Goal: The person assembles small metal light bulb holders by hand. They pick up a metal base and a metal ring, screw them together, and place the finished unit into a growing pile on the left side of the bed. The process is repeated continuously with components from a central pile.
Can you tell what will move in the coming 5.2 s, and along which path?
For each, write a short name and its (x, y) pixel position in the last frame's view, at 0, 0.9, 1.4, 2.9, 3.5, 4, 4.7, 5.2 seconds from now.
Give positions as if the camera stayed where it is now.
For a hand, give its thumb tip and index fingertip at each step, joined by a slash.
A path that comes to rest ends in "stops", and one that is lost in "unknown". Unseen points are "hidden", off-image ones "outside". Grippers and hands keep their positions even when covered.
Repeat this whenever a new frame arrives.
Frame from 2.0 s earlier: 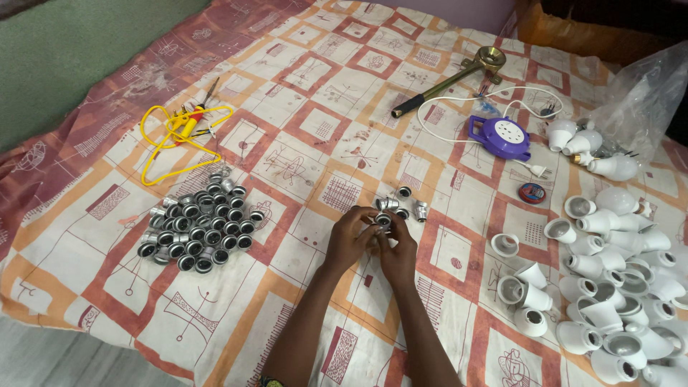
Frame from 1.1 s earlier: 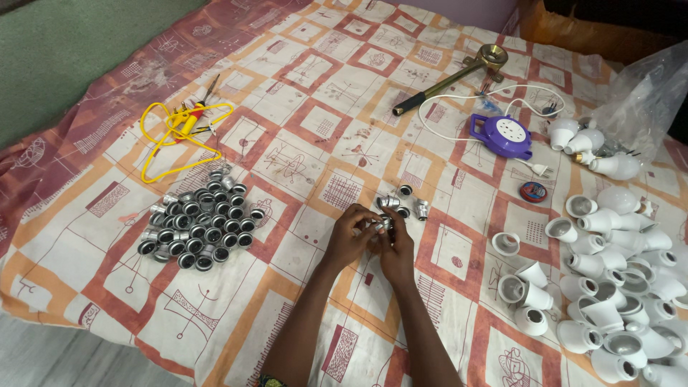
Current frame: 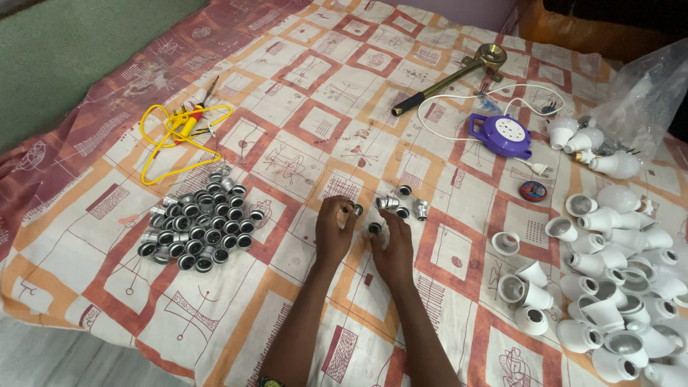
left hand: (356, 213)/(350, 207) (355, 221)/(355, 203) (358, 226)/(358, 210) (348, 224)/(356, 208) (353, 227)/(369, 207) (355, 227)/(368, 217) stops
right hand: (372, 236)/(381, 210) (366, 239)/(371, 217) (366, 238)/(371, 217) (375, 239)/(368, 219) (371, 241)/(363, 220) (370, 237)/(365, 222) (371, 250)/(361, 231) (368, 256)/(355, 236)

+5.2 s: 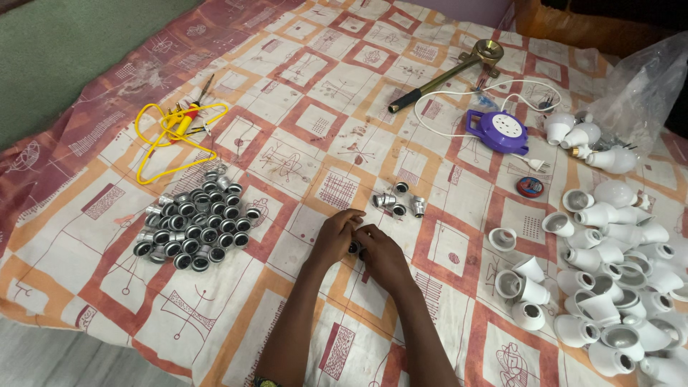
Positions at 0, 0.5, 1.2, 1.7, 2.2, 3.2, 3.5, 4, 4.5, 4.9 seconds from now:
silver metal bulb base: hidden hidden hidden (359, 226) (343, 244) hidden hidden (265, 258) hidden hidden
silver metal bulb base: hidden hidden hidden (367, 240) (368, 240) (368, 241) (364, 242) (351, 254) (356, 256) (352, 246)
left hand: (349, 223)/(362, 214) (350, 222)/(361, 215) (356, 228)/(364, 220) (357, 229)/(362, 217) (347, 258)/(345, 238) (340, 221)/(341, 201) (360, 237)/(367, 226) (273, 267)/(268, 260) (242, 252)/(230, 237) (242, 243)/(193, 236)
right hand: (365, 255)/(352, 235) (363, 250)/(355, 238) (366, 246)/(364, 231) (374, 240)/(370, 229) (377, 240)/(370, 229) (374, 241)/(369, 232) (371, 241)/(367, 233) (355, 252)/(351, 249) (355, 254)/(353, 247) (349, 244)/(350, 237)

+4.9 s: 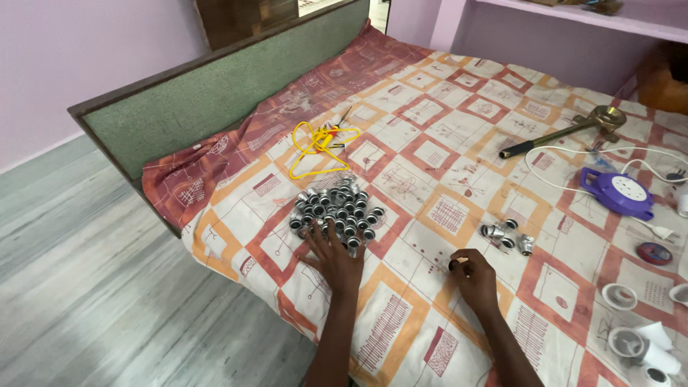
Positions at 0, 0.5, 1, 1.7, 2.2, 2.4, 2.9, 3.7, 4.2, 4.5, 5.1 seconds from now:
silver metal bulb base: (455, 264) (387, 227) hidden hidden hidden hidden hidden hidden hidden hidden hidden
pile of metal bulb bases: (335, 214) (334, 212) (327, 208) (328, 207) (326, 204) (326, 203) (335, 199) (334, 190) (334, 190) (334, 190) (326, 203)
left hand: (363, 238)/(329, 222) (366, 238)/(310, 221) (358, 240)/(308, 223) (355, 243)/(306, 226) (355, 246)/(303, 238) (352, 246)/(302, 238) (358, 248)/(302, 239) (348, 249)/(305, 233) (372, 241)/(361, 219) (384, 233)/(373, 212) (380, 216)/(382, 198)
right hand: (452, 263)/(454, 256) (388, 235)/(396, 219) (348, 207)/(372, 187) (343, 246)/(364, 203) (332, 236)/(350, 195) (329, 234)/(347, 194) (303, 227)/(289, 218) (398, 271)/(394, 263) (489, 277)/(488, 272) (479, 281)/(478, 276) (480, 294)/(479, 288)

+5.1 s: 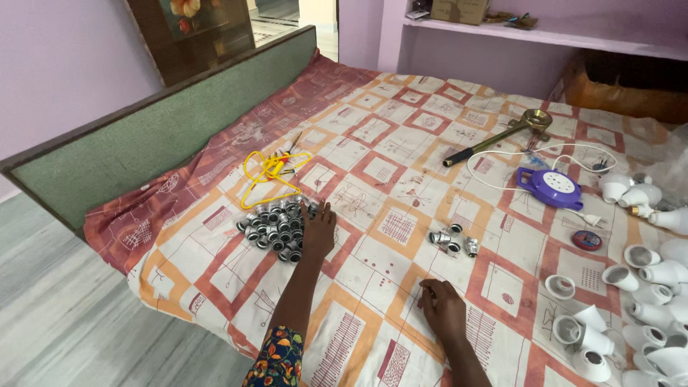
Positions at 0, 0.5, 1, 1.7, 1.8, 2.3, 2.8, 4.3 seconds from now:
silver metal bulb base: (436, 236) (436, 236) (436, 236) (436, 236) (436, 236) (436, 236) hidden (440, 291)
silver metal bulb base: (454, 248) (454, 248) (454, 248) (454, 248) (454, 248) (454, 248) (441, 252) (421, 280)
left hand: (330, 229)/(331, 211) (316, 226)/(314, 215) (329, 252)/(329, 237) (411, 266)/(403, 268) (410, 259)/(410, 257) (436, 252)/(448, 227) (442, 260)/(445, 246) (425, 291)/(423, 271)

